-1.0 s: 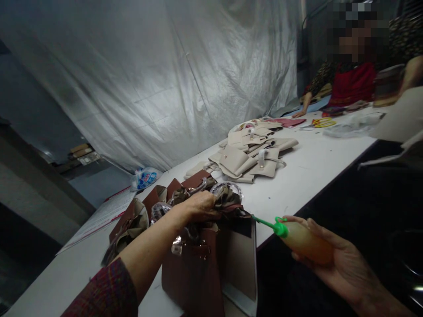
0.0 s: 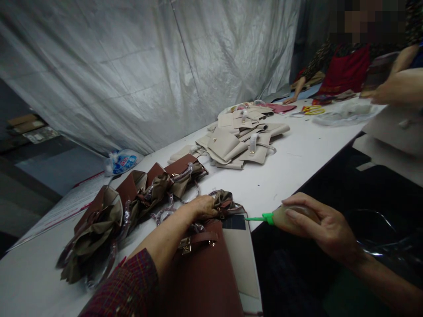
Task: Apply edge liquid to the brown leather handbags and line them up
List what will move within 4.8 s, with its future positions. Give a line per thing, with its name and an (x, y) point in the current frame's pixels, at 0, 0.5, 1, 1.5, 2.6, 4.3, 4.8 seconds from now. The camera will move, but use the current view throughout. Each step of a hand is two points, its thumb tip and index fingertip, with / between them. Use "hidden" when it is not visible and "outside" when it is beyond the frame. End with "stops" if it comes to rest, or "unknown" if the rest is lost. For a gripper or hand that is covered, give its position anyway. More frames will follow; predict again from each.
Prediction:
brown leather handbag: (208, 258) (210, 262) (210, 262) (210, 263) (210, 273) hidden hidden
squeeze bottle with green nozzle: (292, 219) (286, 220) (280, 209) (281, 210) (298, 255) hidden (341, 264)
right hand: (288, 212)/(284, 208) (277, 209)/(274, 208) (276, 201)/(271, 201) (277, 203)/(272, 203) (299, 250)/(288, 247) unknown

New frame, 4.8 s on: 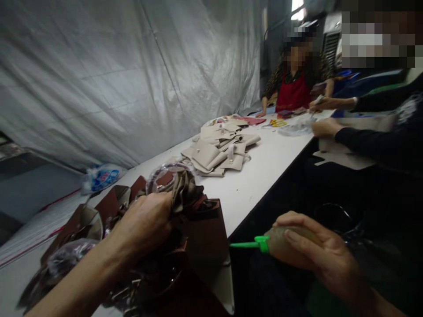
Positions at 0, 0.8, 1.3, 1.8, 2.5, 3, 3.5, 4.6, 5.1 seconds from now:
brown leather handbag: hidden (179, 233) (185, 231) (184, 230) (183, 235) (182, 237) (180, 240) (183, 270) (182, 274)
squeeze bottle with green nozzle: (291, 247) (258, 225) (247, 218) (245, 215) (246, 220) (247, 225) (248, 236) (250, 245) (247, 244)
right hand: (286, 232)/(279, 227) (255, 217)/(252, 215) (241, 212)/(239, 212) (240, 209)/(238, 209) (240, 213)/(239, 213) (243, 220)/(240, 219) (243, 226)/(240, 228) (246, 237)/(241, 235) (245, 242)/(240, 240)

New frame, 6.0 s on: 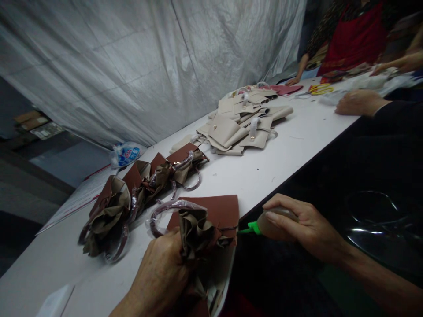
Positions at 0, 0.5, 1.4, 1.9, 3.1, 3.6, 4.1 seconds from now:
brown leather handbag: (203, 243) (203, 244) (206, 247) (207, 248) (211, 253) stops
squeeze bottle with green nozzle: (275, 224) (279, 221) (280, 242) (288, 264) outside (300, 300) (295, 281)
left hand: (198, 243)/(207, 240) (200, 243)/(206, 244) (204, 245)/(205, 245) (204, 246)/(206, 241) (205, 256)/(210, 254) (213, 254)/(213, 255) (211, 255)/(211, 254)
right hand: (270, 211)/(265, 212) (273, 210)/(269, 211) (274, 229)/(268, 228) (279, 243)/(271, 245) (295, 297)/(279, 292) (287, 287)/(275, 283) (288, 280)/(275, 277)

